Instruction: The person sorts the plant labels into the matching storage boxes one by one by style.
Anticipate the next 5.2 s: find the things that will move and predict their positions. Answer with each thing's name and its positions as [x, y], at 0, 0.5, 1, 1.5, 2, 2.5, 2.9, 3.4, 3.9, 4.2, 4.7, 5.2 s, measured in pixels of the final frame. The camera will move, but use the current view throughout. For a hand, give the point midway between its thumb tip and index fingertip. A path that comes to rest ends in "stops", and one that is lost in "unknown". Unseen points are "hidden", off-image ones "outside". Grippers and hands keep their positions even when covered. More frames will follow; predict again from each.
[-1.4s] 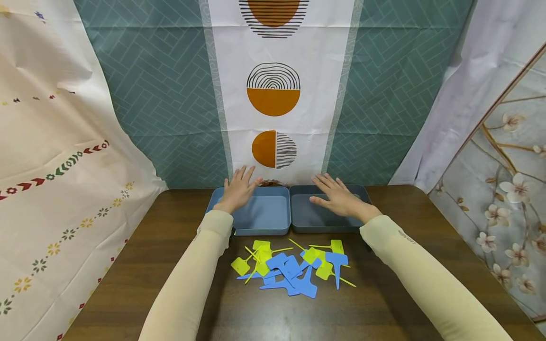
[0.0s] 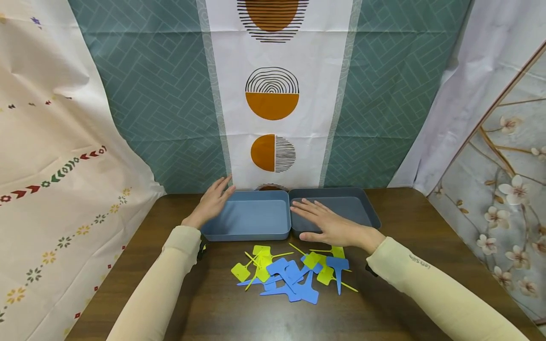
left hand: [230, 181] [221, 188] [209, 192] [204, 199] [203, 201] [203, 203] [204, 208] [205, 214] stops
right hand: [293, 224] [289, 236] [287, 247] [285, 251] [282, 255] unknown

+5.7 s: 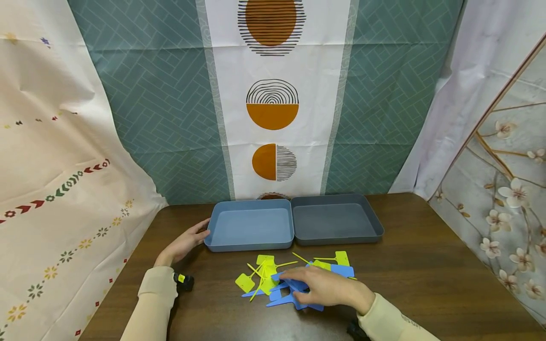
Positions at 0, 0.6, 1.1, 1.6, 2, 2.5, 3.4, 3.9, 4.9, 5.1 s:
blue T-shaped plant label: [285, 279] [289, 273] [297, 268] [300, 262] [302, 256] [301, 231] [286, 205] [278, 199] [270, 195] [269, 194]
right hand: [284, 286] [289, 280] [297, 268] [298, 262] [300, 255] [300, 231] [283, 203] [276, 197] [267, 194] [266, 195]

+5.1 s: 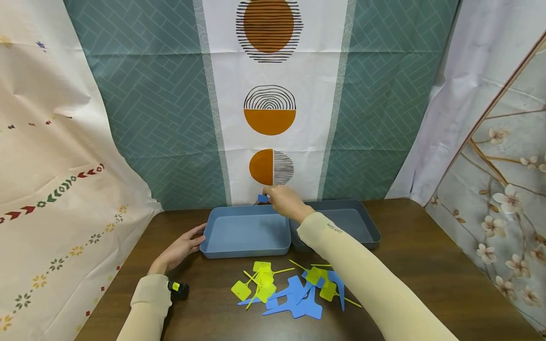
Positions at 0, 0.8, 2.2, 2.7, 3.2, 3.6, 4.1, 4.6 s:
blue T-shaped plant label: [266, 199] [264, 225] stops
right hand: [263, 200] [262, 204] [299, 233] [306, 248] [309, 265] [309, 270] [305, 281] [306, 281]

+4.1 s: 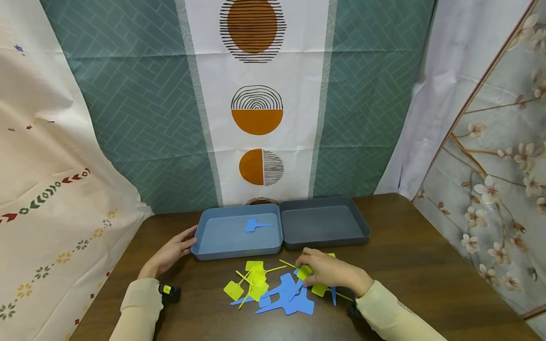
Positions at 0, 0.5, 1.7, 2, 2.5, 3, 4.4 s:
yellow thin-stemmed plant label: [303, 272] [304, 272] [304, 263] [304, 263] [302, 257] [308, 247] [324, 207]
right hand: [297, 278] [297, 278] [301, 263] [301, 261] [299, 256] [304, 246] [321, 205]

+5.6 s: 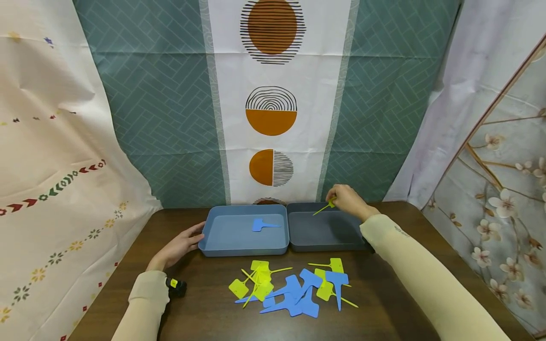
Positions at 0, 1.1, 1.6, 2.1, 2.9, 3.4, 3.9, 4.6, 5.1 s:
yellow thin-stemmed plant label: [329, 204] [334, 225] stops
right hand: [328, 202] [338, 201] [332, 209] [332, 221] [328, 254] [330, 269] [329, 278] [331, 279] [331, 272]

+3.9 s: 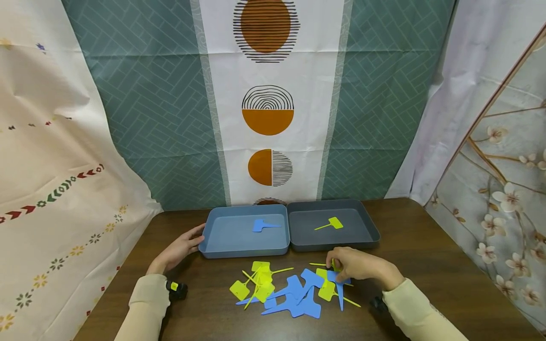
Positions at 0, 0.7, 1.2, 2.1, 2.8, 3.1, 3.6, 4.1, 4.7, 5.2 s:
blue T-shaped plant label: [339, 280] [338, 279] [338, 275] [336, 267] [331, 249] [328, 246] [318, 236] [308, 223] [287, 212] [274, 213]
right hand: [330, 278] [332, 278] [332, 272] [332, 260] [331, 243] [328, 240] [319, 231] [308, 216] [287, 207] [275, 208]

